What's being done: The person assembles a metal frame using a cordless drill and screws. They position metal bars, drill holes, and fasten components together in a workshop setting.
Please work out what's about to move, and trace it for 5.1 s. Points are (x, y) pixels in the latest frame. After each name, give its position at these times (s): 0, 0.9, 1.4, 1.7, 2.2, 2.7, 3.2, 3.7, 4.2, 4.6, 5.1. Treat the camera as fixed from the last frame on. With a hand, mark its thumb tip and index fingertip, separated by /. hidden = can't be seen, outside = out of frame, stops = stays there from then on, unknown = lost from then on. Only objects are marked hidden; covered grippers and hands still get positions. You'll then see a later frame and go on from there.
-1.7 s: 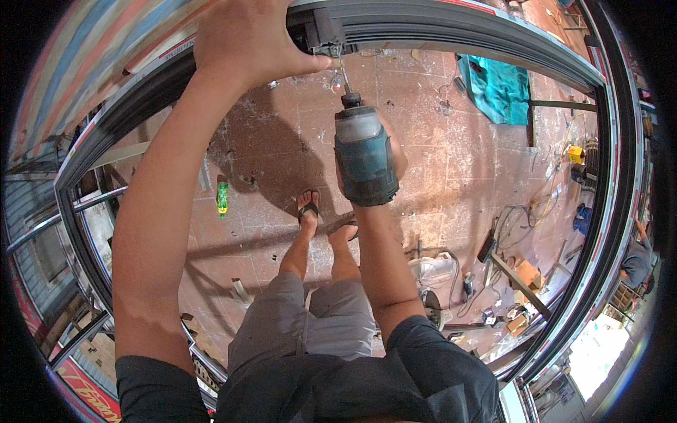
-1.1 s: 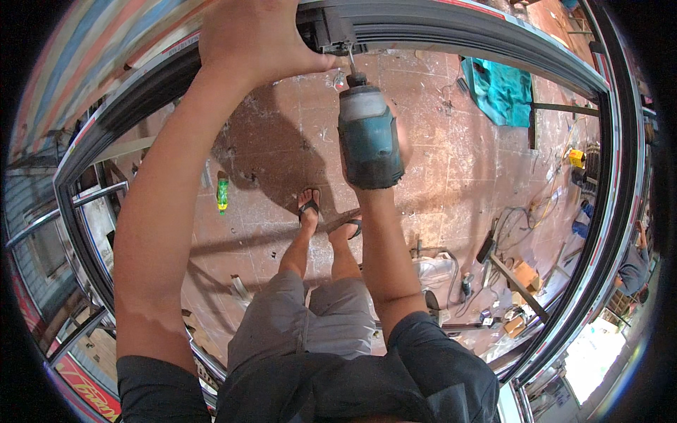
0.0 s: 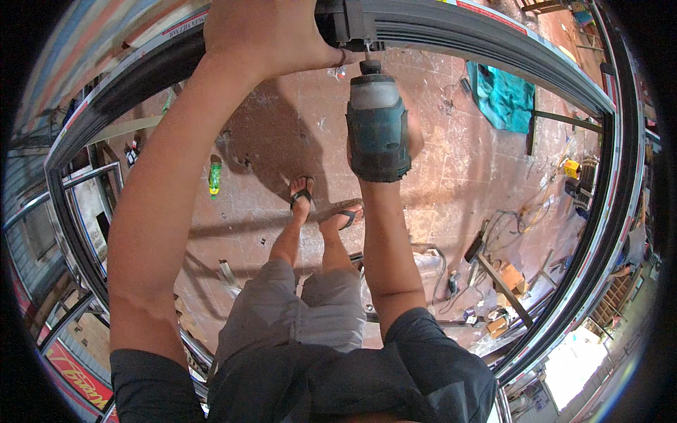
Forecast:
teal cordless drill: (378, 127) (367, 122) (342, 188) (362, 273) (386, 349) (369, 353) (446, 333) (465, 250) (456, 227) (456, 237) (455, 239)
small metal bracket: (351, 24) (345, 25) (327, 26) (325, 13) (352, 40) (380, 71) (465, 246) (509, 218) (503, 232) (477, 236) (468, 237)
left hand: (339, 49)/outside (333, 54)/outside (328, 43)/outside (334, 35)/outside (348, 53)/(364, 7) (378, 74)/(379, 45) (467, 255)/(470, 234) (504, 225)/(507, 219) (499, 234)/(503, 234) (473, 234)/(477, 238) (464, 236)/(472, 242)
right hand: (353, 103)/(367, 86) (348, 96)/(366, 79) (319, 194)/(353, 160) (350, 293)/(375, 268) (380, 356)/(396, 352) (364, 360)/(376, 353) (447, 339)/(450, 338) (462, 256)/(469, 259) (451, 235)/(459, 234) (451, 244)/(459, 241) (439, 307)/(438, 310)

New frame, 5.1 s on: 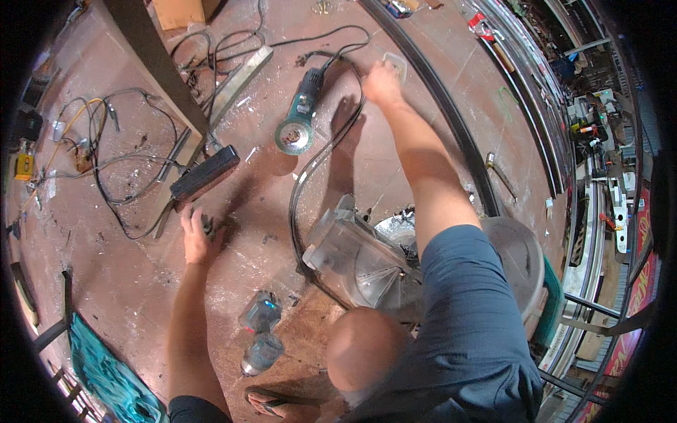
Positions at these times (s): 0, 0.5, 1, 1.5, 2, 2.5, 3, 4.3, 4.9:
small metal bracket: (206, 224) (201, 232) (201, 230) (203, 227) (201, 229) (199, 228) (199, 230) (182, 246) (173, 326)
small clear plastic container: (394, 68) (382, 83) (384, 98) (388, 91) (361, 128) (234, 248) stops
left hand: (216, 225)/(200, 206) (213, 235)/(193, 215) (213, 232)/(194, 212) (213, 232)/(195, 212) (208, 232)/(193, 211) (206, 230)/(193, 213) (204, 231)/(191, 214) (191, 253)/(176, 232) (174, 336)/(164, 314)
right hand: (368, 76)/(373, 69) (363, 102)/(375, 89) (358, 108)/(368, 105) (387, 98)/(406, 74) (375, 119)/(376, 116) (282, 222)/(299, 217) (371, 125)/(368, 102) (330, 107)/(333, 107) (242, 241)/(250, 244)

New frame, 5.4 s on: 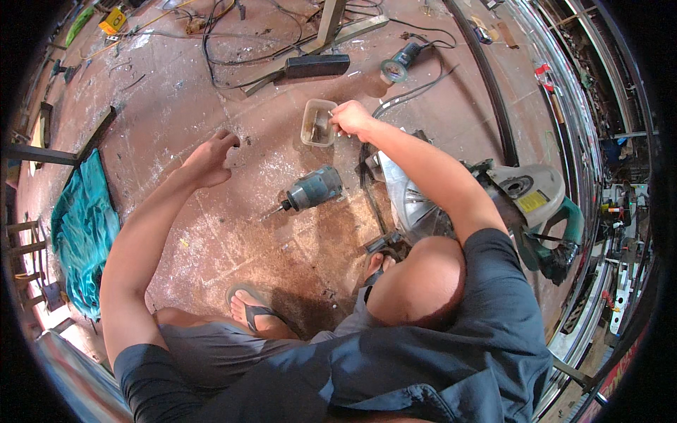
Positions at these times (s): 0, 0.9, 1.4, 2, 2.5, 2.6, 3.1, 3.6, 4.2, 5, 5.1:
teal cordless drill: (313, 189) (313, 189) (313, 189) (313, 189) (313, 189) (313, 189) (313, 189) (313, 189) (313, 189) (317, 227) (343, 281)
small metal bracket: (230, 154) (238, 166) (265, 140) (349, 96) (353, 100) (351, 98) (325, 101) (307, 126) (321, 128) stops
silver drill bit: (332, 123) (315, 127) (317, 126) (319, 125) (319, 125) (319, 125) (319, 125) hidden hidden hidden hidden
left hand: (228, 168)/(238, 143) (231, 182)/(238, 158) (262, 152)/(271, 128) (256, 170)/(264, 146) (227, 191)/(232, 173) (227, 190)/(232, 171) (218, 203)/(224, 186) (217, 191)/(222, 177) (273, 196)/(275, 174) (285, 233)/(294, 208) (306, 287)/(321, 256)
right hand: (329, 118)/(327, 122) (322, 122)/(327, 120) (304, 126)/(307, 118) (350, 90)/(352, 95) (354, 106)/(356, 88) (352, 104)/(355, 86) (330, 96)/(332, 106) (311, 127)/(326, 125) (349, 237)/(352, 214) (363, 330)/(370, 293) (365, 340)/(381, 298)

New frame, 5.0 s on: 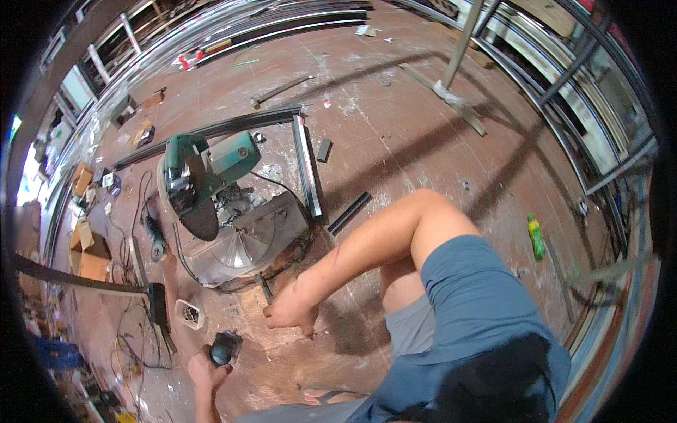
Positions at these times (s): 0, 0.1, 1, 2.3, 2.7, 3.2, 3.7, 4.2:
teal cordless drill: (224, 348) (241, 351) (409, 252) (361, 226) (357, 213) (327, 208) (285, 227) (315, 196)
left hand: (227, 367)/(214, 357) (241, 374)/(224, 359) (379, 218)/(393, 210) (355, 184)/(366, 197) (350, 183)/(354, 184) (317, 176)/(328, 171) (280, 203)/(288, 201) (311, 190)/(326, 189)
right hand: (311, 335)/(279, 322) (312, 341)/(271, 322) (374, 269)/(350, 247) (344, 168)/(342, 179) (349, 143)/(353, 144) (334, 177)/(336, 165) (300, 110)/(298, 99) (284, 126)/(285, 113)

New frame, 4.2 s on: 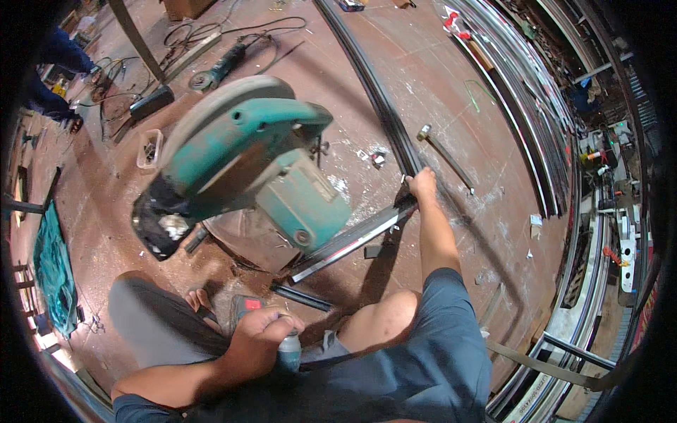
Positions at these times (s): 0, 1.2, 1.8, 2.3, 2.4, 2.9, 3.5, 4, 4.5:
teal cordless drill: (277, 341) (302, 325) (279, 325) (244, 331) (251, 331) (238, 396) hidden hidden hidden
long black metal profile bar: (376, 90) (427, 101) (392, 94) (393, 103) stops
left hand: (290, 322)/(300, 332) (329, 320)/(333, 325) (322, 333)/(317, 337) (318, 356)/(311, 352) (324, 354)/(316, 347) (299, 404)/(304, 394) unknown
right hand: (409, 177)/(426, 173) (474, 218)/(470, 223) (444, 229)/(457, 220) (414, 279)/(420, 267) (407, 281)/(413, 266) (332, 405)/(324, 392) unknown

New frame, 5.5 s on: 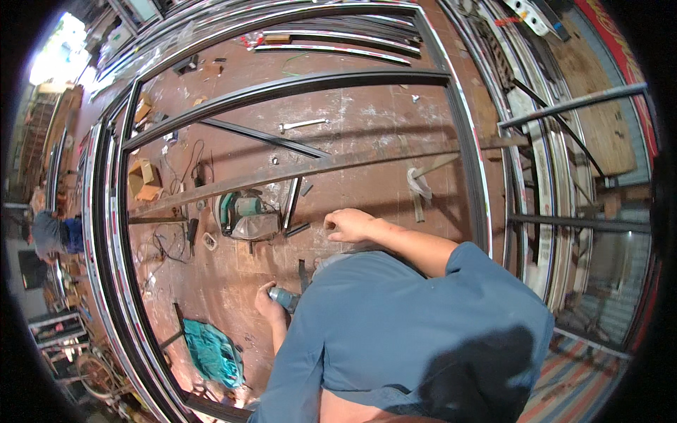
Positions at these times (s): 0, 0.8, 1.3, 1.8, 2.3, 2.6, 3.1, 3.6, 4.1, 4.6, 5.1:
teal cordless drill: (285, 298) (321, 285) (329, 287) (343, 299) (359, 323) (361, 333) (354, 307) (370, 282) (422, 259) (465, 226) (511, 200)
thin screwdriver bit: hidden hidden (323, 279) (335, 290) (358, 312) (382, 302) (433, 273) (448, 240) (466, 233) (483, 227) hidden
left hand: (267, 289)/(275, 285) (301, 276)/(311, 273) (316, 277)/(326, 275) (324, 289)/(335, 286) (352, 309)/(360, 308) (346, 316)/(356, 317) (338, 294)/(346, 292) (359, 283)/(367, 280) (419, 253)/(417, 259) (465, 217)/(463, 221) (510, 189)/(511, 193)
right hand: (331, 240)/(329, 228) (318, 273)/(322, 275) (328, 280)/(331, 281) (336, 288)/(343, 294) (358, 314)/(364, 317) (387, 307)/(390, 312) (438, 283)/(439, 285) (448, 244)/(452, 244) (472, 248)/(471, 243) (488, 230)/(486, 231) (500, 213)/(498, 212)

